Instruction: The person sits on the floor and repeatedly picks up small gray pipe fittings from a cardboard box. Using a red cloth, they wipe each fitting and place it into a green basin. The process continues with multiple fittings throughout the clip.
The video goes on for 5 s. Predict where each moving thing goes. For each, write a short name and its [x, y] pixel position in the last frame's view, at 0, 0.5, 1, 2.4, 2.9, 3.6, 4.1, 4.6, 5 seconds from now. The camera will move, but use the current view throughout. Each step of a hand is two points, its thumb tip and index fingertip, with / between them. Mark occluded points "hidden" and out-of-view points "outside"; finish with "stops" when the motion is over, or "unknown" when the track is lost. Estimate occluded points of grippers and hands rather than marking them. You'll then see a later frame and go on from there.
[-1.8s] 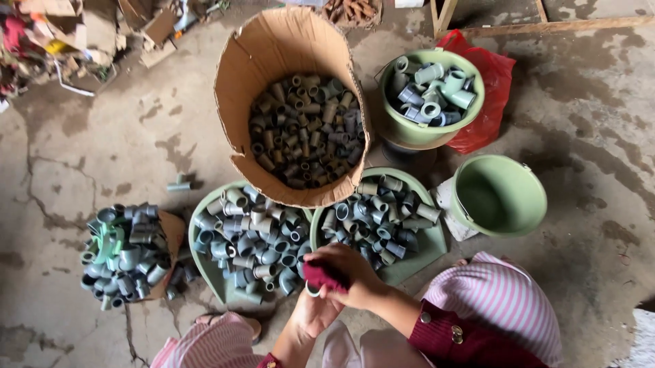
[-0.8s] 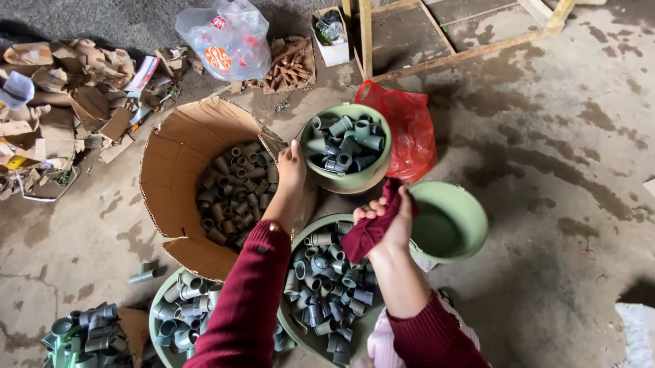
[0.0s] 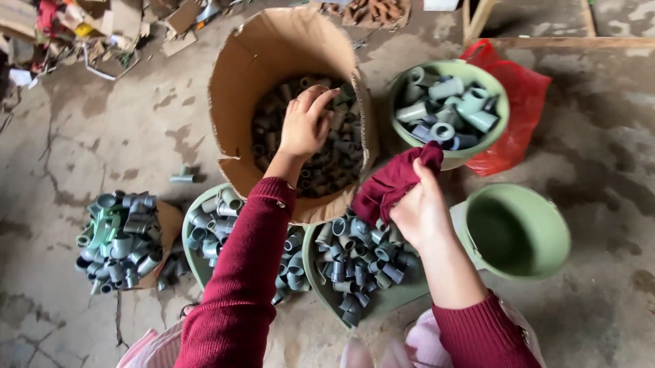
dark red cloth: [391, 184] [352, 188] [349, 192] [265, 299] [293, 281] [292, 273] [299, 269] [297, 265] [290, 279]
greenish-gray pipe fitting: hidden hidden hidden hidden [276, 277] [276, 285] [277, 291] [277, 285] [265, 300]
left hand: [332, 114]/[335, 88] [318, 170]/[320, 170] [316, 189]/[318, 186] [273, 285]/[278, 266] [252, 296]/[254, 267] [240, 313]/[253, 285] [272, 317]/[257, 284] [260, 306]/[262, 279] [268, 310]/[272, 291]
right hand: [412, 147]/[395, 156] [349, 195]/[358, 185] [347, 196]/[354, 180] [273, 302]/[259, 283] [274, 301]/[276, 283] [274, 286]/[283, 280] [283, 269]/[289, 284] [287, 277]/[291, 281] [274, 287]/[282, 292]

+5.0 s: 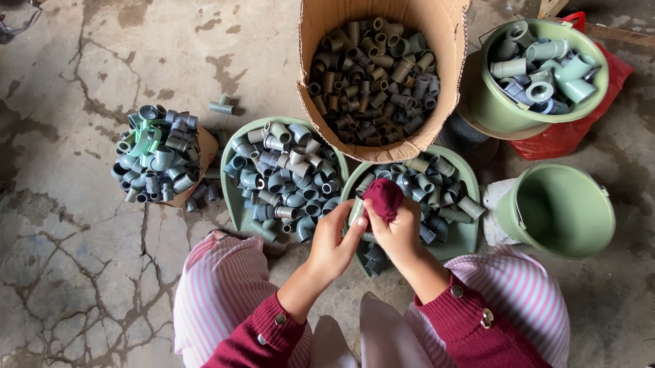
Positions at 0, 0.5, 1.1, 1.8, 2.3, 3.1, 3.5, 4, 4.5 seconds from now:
dark red cloth: [383, 197] [362, 206] [382, 230] [517, 123] [531, 97] [385, 156] [385, 160] [386, 160] [387, 184]
greenish-gray pipe fitting: [356, 213] [344, 212] [361, 224] [522, 83] [549, 61] stops
left hand: [367, 218]/[367, 204] [339, 192]/[347, 214] [353, 218]/[356, 239] [360, 184]/[380, 214] [364, 190]/[374, 204] [368, 102]/[362, 109] [344, 123]/[340, 128] [385, 86]/[375, 88] [366, 187]/[374, 185]
right hand: [365, 202]/[373, 209] [341, 214]/[346, 183] [382, 196]/[381, 224] [543, 84]/[539, 90] [556, 84]/[552, 81] [403, 168]/[394, 147] [399, 176]/[397, 153] [400, 171]/[400, 156] [396, 193]/[395, 152]

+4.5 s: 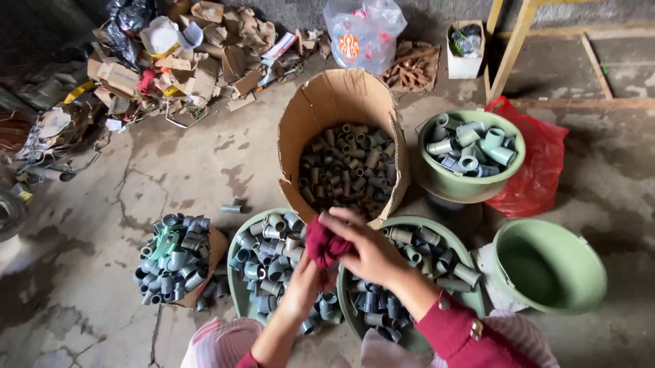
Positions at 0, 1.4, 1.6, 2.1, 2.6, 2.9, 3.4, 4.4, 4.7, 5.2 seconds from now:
dark red cloth: [325, 245] [342, 280] [347, 284] [333, 278] [334, 300] [326, 287] [337, 264] [294, 281] [314, 274] [324, 270]
blue-gray pipe fitting: hidden [329, 276] [330, 278] [320, 288] [315, 295] [307, 294] [317, 276] hidden hidden hidden
left hand: [321, 253]/[330, 250] [326, 293]/[321, 278] [322, 288]/[323, 278] [318, 299]/[319, 284] [311, 303]/[315, 287] [291, 289]/[305, 277] [307, 277]/[301, 265] [305, 277]/[322, 268] [305, 276]/[308, 257] [302, 274]/[292, 243]
right hand: [340, 253]/[322, 219] [330, 271]/[339, 265] [344, 266]/[352, 264] [317, 282]/[323, 269] [315, 270]/[326, 282] [319, 242]/[317, 267] [324, 266]/[325, 270] [296, 311]/[293, 267] [308, 286]/[324, 282] [315, 290]/[324, 272]

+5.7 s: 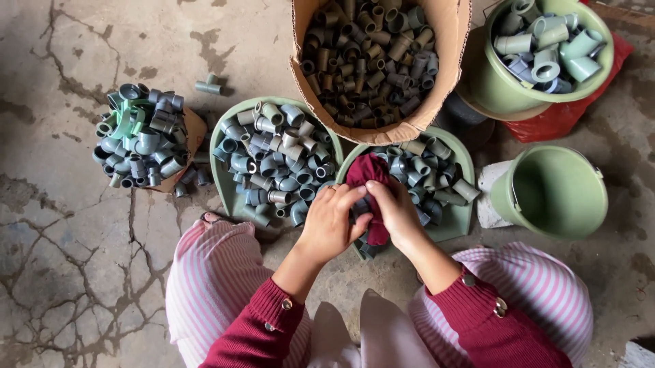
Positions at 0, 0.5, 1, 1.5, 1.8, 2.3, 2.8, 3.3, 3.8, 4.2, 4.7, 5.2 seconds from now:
dark red cloth: [370, 186] [355, 203] [369, 237] [377, 223] [377, 189] [355, 205] [354, 234] [369, 212] [378, 229] [562, 130] [519, 98] [442, 97]
blue-gray pipe fitting: [360, 209] [340, 207] [352, 204] [346, 193] [318, 187] [330, 187] [349, 192] [339, 183] [364, 217] [364, 206] hidden hidden
left hand: [367, 218]/[364, 188] [328, 177]/[342, 193] [335, 193]/[336, 188] [351, 205]/[341, 174] [325, 190]/[323, 174] [340, 190]/[345, 190] [354, 206]/[350, 183] [347, 192]/[331, 171] [369, 215]/[378, 211] [374, 205]/[369, 203] [401, 164]/[403, 157] [386, 39]/[396, 39]
right hand: [368, 179]/[366, 188] [378, 212]/[361, 198] [352, 200]/[353, 206] [373, 190]/[377, 194] [376, 177]/[397, 180] [359, 201]/[368, 186] [354, 197]/[351, 194] [355, 211]/[354, 210] [377, 219]/[380, 208] [597, 111]/[598, 101] [549, 76]/[537, 69] [441, 114]/[441, 118]

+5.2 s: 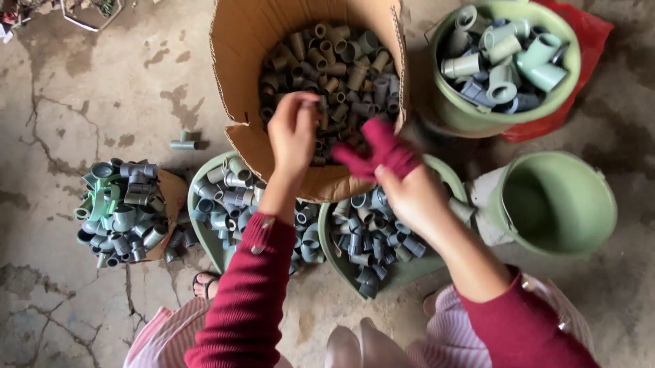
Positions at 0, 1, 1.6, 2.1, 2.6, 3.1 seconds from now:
dark red cloth: [379, 151] [382, 217] [407, 190] [301, 300] [310, 308] [300, 289]
gray pipe fitting: hidden hidden [359, 174] [333, 241] [302, 318] [285, 298]
left hand: [306, 101]/[317, 98] [359, 95]/[359, 92] [348, 166]/[353, 150] [278, 300]/[266, 269] [285, 301]/[270, 279] [270, 286]/[256, 259]
right hand: [379, 172]/[385, 172] [401, 234]/[377, 208] [401, 193]/[409, 182] [304, 334]/[299, 302] [289, 292]/[313, 279] [267, 290]/[292, 274]

